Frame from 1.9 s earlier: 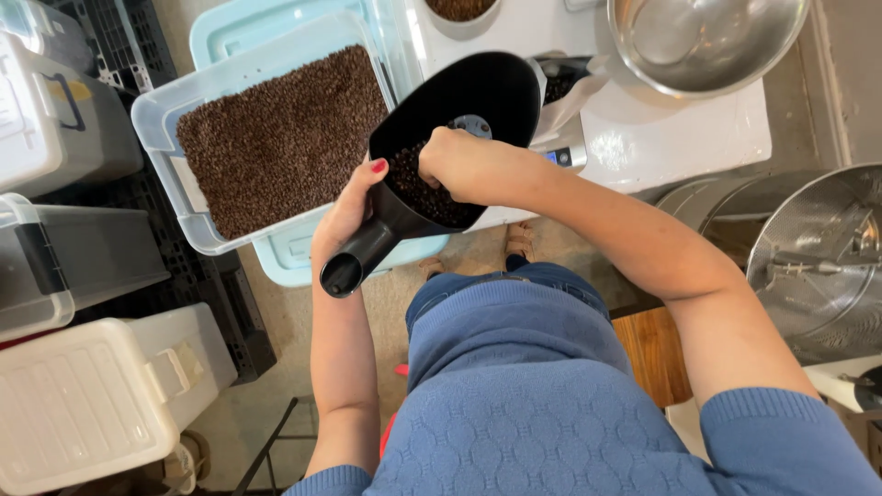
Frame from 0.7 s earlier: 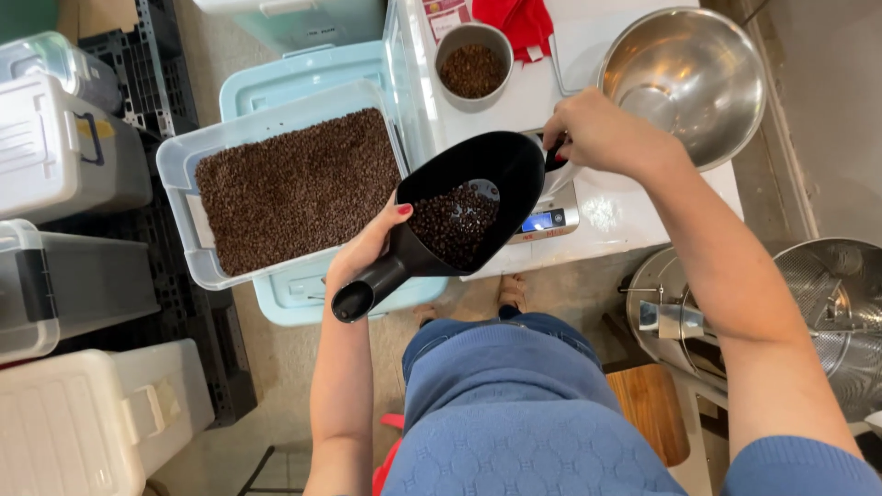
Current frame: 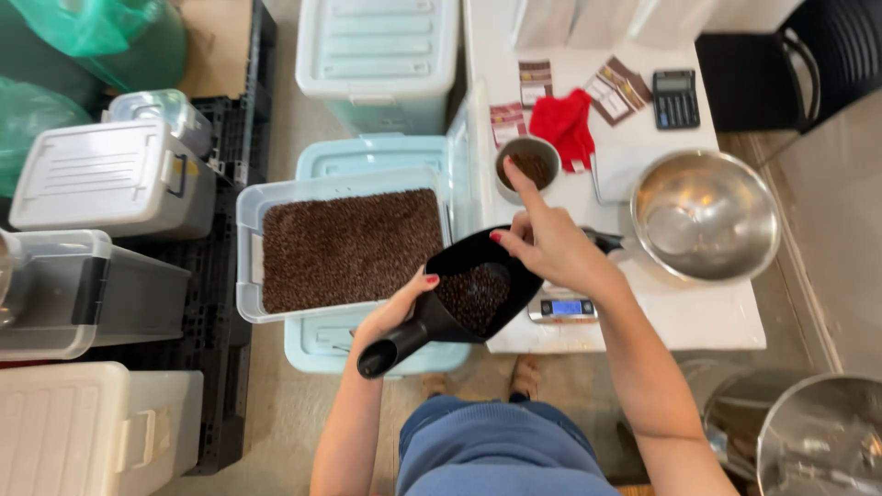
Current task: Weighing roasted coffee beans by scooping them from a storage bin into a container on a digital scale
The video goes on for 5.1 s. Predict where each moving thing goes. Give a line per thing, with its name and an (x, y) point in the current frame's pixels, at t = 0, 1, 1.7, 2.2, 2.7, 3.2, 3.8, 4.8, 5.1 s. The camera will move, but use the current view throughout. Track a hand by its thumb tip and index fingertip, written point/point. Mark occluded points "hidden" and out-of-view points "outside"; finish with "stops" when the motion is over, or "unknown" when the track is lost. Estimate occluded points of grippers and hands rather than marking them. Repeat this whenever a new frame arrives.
black plastic scoop: (462, 293) (421, 305) (437, 314) (464, 311) (481, 315) (474, 315) (477, 311) (470, 334) (476, 337)
left hand: (442, 280)/(449, 257) (404, 285)/(414, 265) (417, 299)/(430, 277) (430, 294)/(446, 280) (455, 313)/(463, 280) (451, 317)/(457, 286) (448, 308)/(457, 282) (430, 331)/(439, 335) (438, 330)/(448, 339)

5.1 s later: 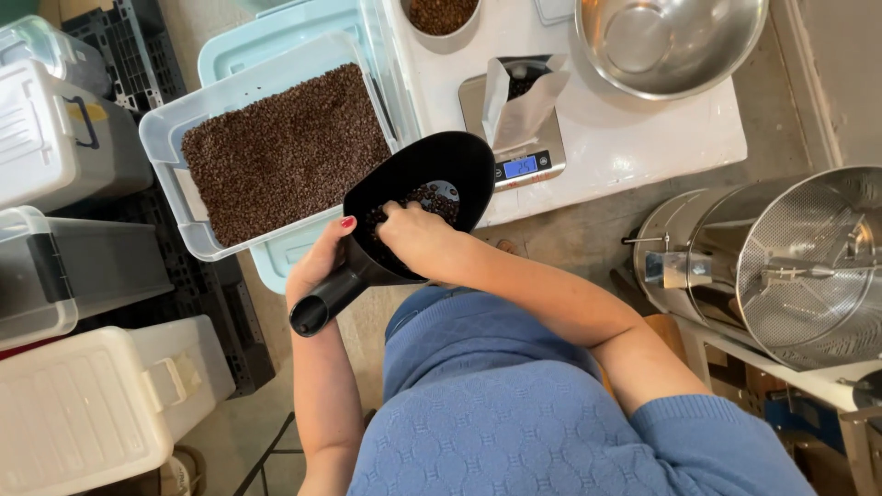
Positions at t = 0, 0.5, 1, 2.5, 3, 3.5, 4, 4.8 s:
black plastic scoop: (407, 218) (411, 195) (411, 169) (410, 162) (420, 157) (422, 162) (416, 163) (399, 180)
left hand: (358, 220)/(379, 228) (364, 206)/(383, 196) (375, 174)/(384, 138) (366, 168)/(370, 129) (372, 152)/(390, 132) (376, 152)/(389, 131) (367, 155)/(383, 131) (363, 180)/(343, 164)
right hand: (403, 238)/(396, 239) (402, 216)/(407, 227) (412, 194)/(411, 202) (417, 171)/(415, 183) (504, 74)/(490, 75) (541, 74)/(523, 84) (534, 43)/(515, 50) (433, 160)/(422, 144)

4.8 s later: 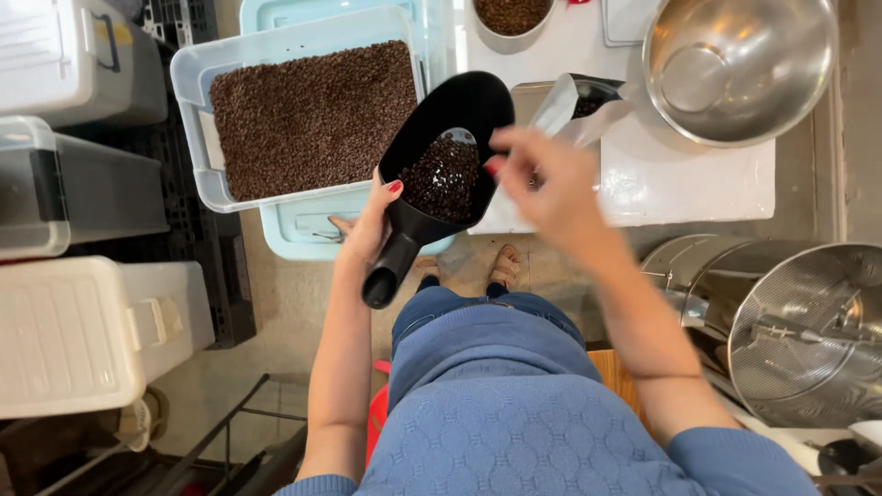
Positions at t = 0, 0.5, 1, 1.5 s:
black plastic scoop: (441, 172) (352, 210) (248, 252) (135, 283)
left hand: (409, 166)/(385, 145) (325, 227)/(305, 216) (237, 273)/(237, 269) (150, 359)/(184, 341)
right hand: (492, 163)/(486, 146) (392, 263)/(402, 262) (281, 295)/(298, 290) (175, 298)/(188, 297)

